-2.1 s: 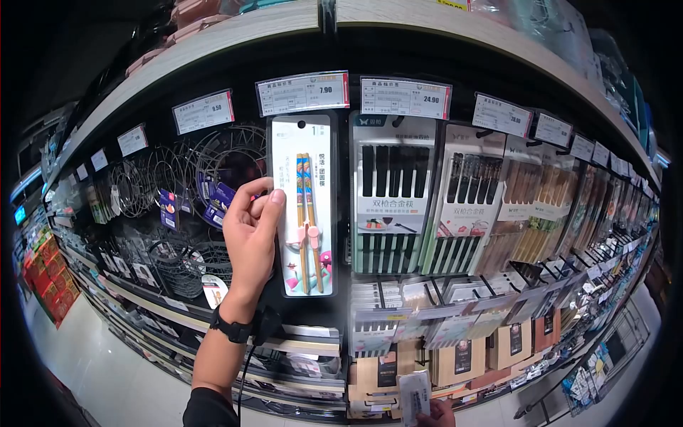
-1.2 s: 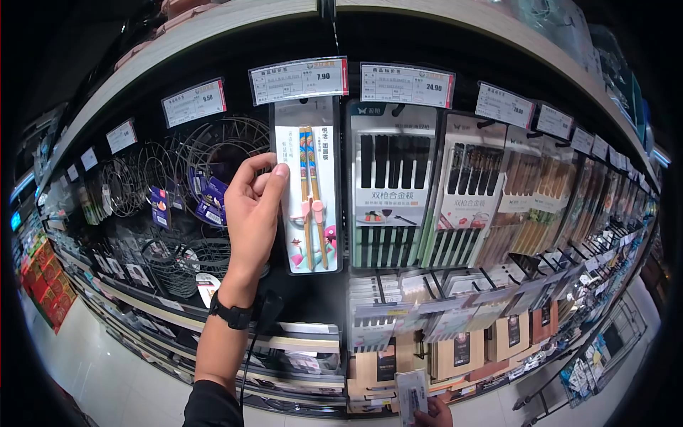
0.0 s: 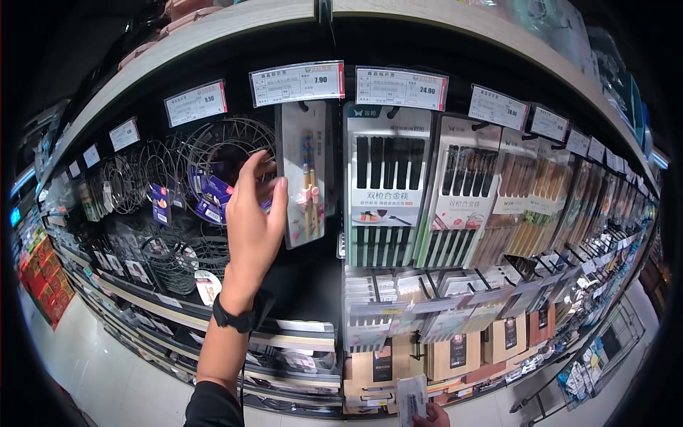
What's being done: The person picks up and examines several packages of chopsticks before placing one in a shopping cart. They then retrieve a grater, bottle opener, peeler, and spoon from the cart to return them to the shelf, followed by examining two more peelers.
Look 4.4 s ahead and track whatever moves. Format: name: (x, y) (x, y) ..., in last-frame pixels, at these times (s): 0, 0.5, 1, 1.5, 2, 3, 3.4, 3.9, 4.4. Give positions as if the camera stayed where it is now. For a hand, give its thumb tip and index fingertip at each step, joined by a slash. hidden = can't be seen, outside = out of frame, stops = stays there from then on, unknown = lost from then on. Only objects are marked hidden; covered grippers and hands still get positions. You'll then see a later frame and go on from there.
pack of children's chopsticks with pink clip: (306, 174) (310, 164) (318, 157) (319, 167) (319, 167) hidden hidden hidden hidden
pack of children's chopsticks with pink clip: (412, 401) (413, 401) (420, 402) (436, 370) (281, 225) (304, 191) (310, 186) (319, 173) hidden
left hand: (284, 180)/(269, 156) (326, 174)/(313, 139) (324, 199)/(322, 169) (382, 413)/(393, 391) (284, 297)/(287, 278) (293, 242)/(302, 234) (298, 222)/(306, 224) (306, 225)/(308, 226) (333, 420)/(335, 422)
right hand: (415, 419)/(420, 406) (416, 419)/(422, 405) (424, 420)/(429, 406) (426, 385)/(438, 372) (388, 408)/(391, 390) (404, 419)/(401, 412) (402, 419)/(399, 412) (405, 419)/(402, 412) outside

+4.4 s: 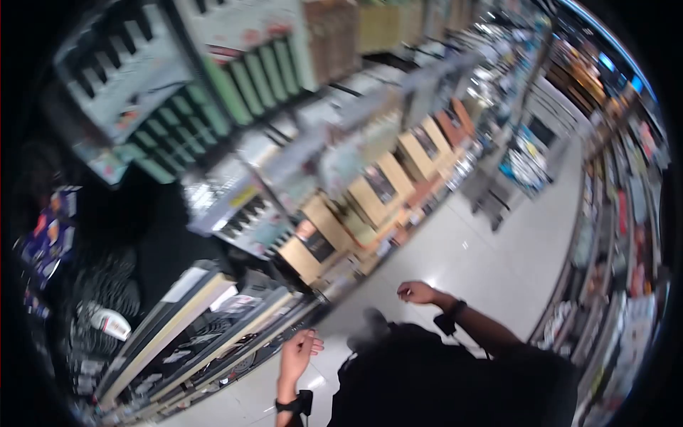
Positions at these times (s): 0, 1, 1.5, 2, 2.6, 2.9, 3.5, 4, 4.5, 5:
cream-framed flat metal grater: hidden (540, 153) (540, 153) (540, 153) (540, 153) (540, 152) (545, 145) (549, 124) (540, 121) (549, 124)
left hand: (311, 342)/(315, 340) (363, 331)/(363, 331) (448, 232)/(446, 233) (456, 194)/(451, 197) (516, 145)/(510, 146) (517, 149)/(511, 152) (519, 146)/(514, 147) (529, 133)/(521, 131) (539, 137)/(535, 136) (544, 134)/(541, 134)
right hand: (401, 299)/(399, 297) (493, 323)/(490, 323) (502, 285)/(499, 287) (540, 215)/(538, 218) (547, 155)/(545, 158) (544, 155)/(544, 159) (547, 148)/(548, 148) (553, 127)/(551, 125) (550, 130)/(543, 125) (554, 134)/(548, 130)

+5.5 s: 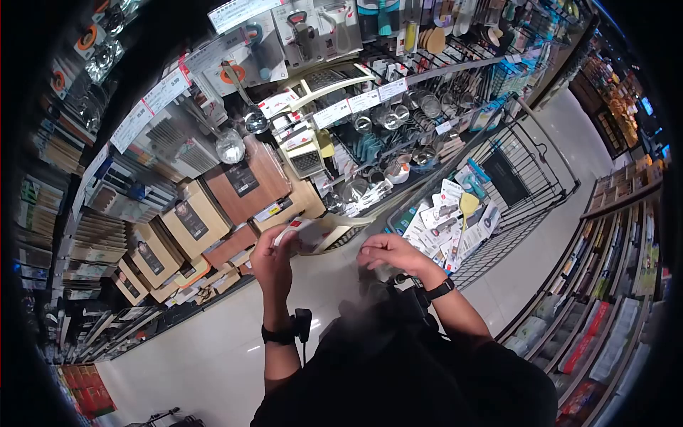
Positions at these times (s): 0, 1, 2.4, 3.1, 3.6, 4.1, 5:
cream-framed flat metal grater: (334, 232) (322, 205) (303, 174) stops
wire shopping cart: (478, 201) (478, 201) (478, 201) (480, 213) (485, 201) (503, 184) (509, 174)
left hand: (289, 233)/(289, 228) (295, 156)/(297, 156) (279, 147)/(278, 142) (350, 183)/(358, 184) (346, 182)/(353, 183) (362, 183)/(368, 184) (438, 159)/(441, 159)
right hand: (366, 253)/(360, 255) (320, 151)/(316, 155) (318, 144)/(325, 143) (410, 254)/(410, 255) (420, 240)/(427, 242) (458, 222)/(463, 216) (490, 220)/(493, 224)

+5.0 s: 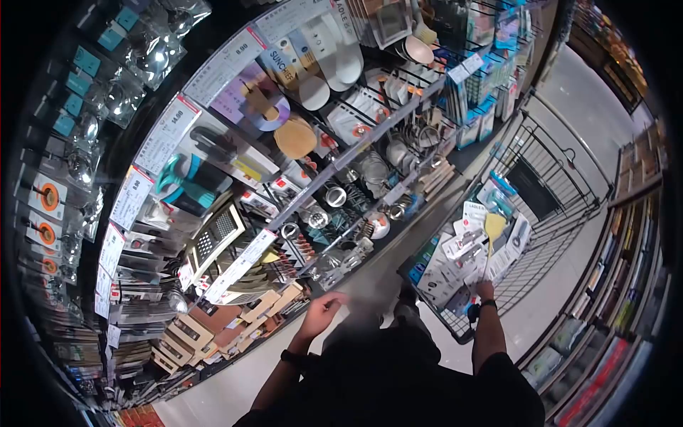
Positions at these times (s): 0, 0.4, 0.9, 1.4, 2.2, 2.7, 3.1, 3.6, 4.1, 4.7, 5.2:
yellow spatula with card label: (493, 230) (492, 230) (495, 235) (507, 253) (290, 337) (261, 350) (288, 338) (310, 309) (304, 305) (293, 308) (289, 306)
left hand: (340, 301)/(346, 298) (342, 304)/(347, 301) (330, 313)/(336, 310) (320, 312)/(325, 306) (294, 361)/(301, 347) (256, 343)/(257, 342) (261, 338)/(259, 329) (205, 313)/(214, 304) (192, 317)/(205, 301) (197, 317)/(210, 303) (201, 313)/(216, 301)
right hand: (474, 284)/(480, 285) (474, 282)/(480, 285) (475, 279)/(474, 286) (496, 292)/(492, 304) (311, 369)/(324, 362) (259, 324)/(253, 311) (244, 333)/(236, 328) (264, 310)/(265, 302) (245, 291)/(249, 286) (234, 288)/(234, 284) (239, 284)/(239, 279)

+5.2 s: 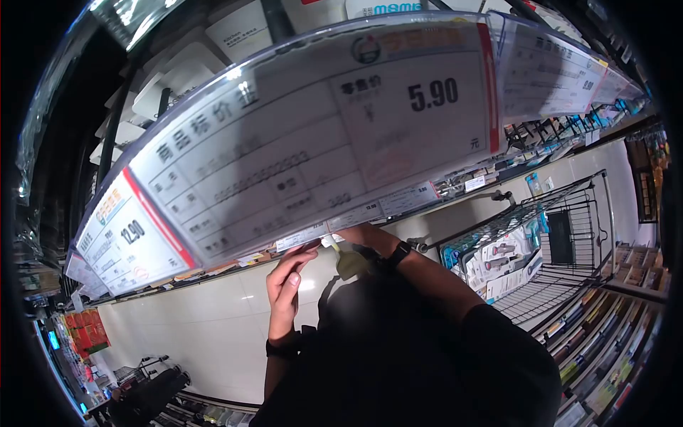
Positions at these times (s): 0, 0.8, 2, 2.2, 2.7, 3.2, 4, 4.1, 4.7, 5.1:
wire shopping cart: (530, 248) (530, 248) (530, 248) (530, 248) (538, 270) (535, 258) stops
yellow spatula with card label: (349, 263) hidden (321, 193) stops
left hand: (295, 275)/(310, 254) (298, 276)/(309, 260) (342, 296)/(343, 282) (364, 301)/(364, 286) (407, 304)/(409, 290) (402, 298)/(401, 293) (432, 300)/(425, 293) (432, 300)/(426, 293) (433, 307)/(427, 302) (426, 310)/(419, 304)
right hand: (323, 228)/(319, 219) (325, 219)/(325, 207) (427, 240)/(427, 237) (470, 284)/(473, 282) (477, 311)/(473, 321) (500, 275)/(501, 267) (493, 275)/(493, 264) (492, 275)/(493, 265) (505, 251)/(504, 245) (503, 253)/(503, 247)

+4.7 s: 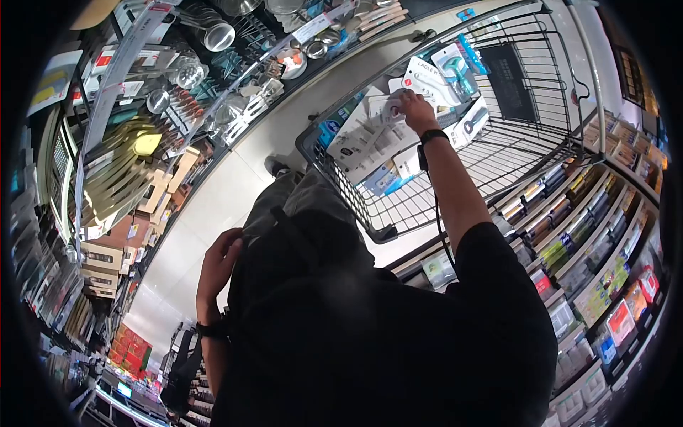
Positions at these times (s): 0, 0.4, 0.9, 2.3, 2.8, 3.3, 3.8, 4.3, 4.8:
bottle opener on white card: (391, 117) (388, 116) (384, 132) (76, 334) (55, 353) hidden hidden hidden hidden
bottle opener on white card: (388, 109) (386, 110) (396, 117) hidden hidden hidden hidden (60, 331) (48, 287)
left hand: (240, 242)/(241, 231) (234, 246)/(235, 236) (209, 251)/(212, 233) unknown
right hand: (405, 107)/(403, 98) (404, 110)/(402, 101) (377, 137)/(376, 114) (74, 331)/(58, 312) unknown

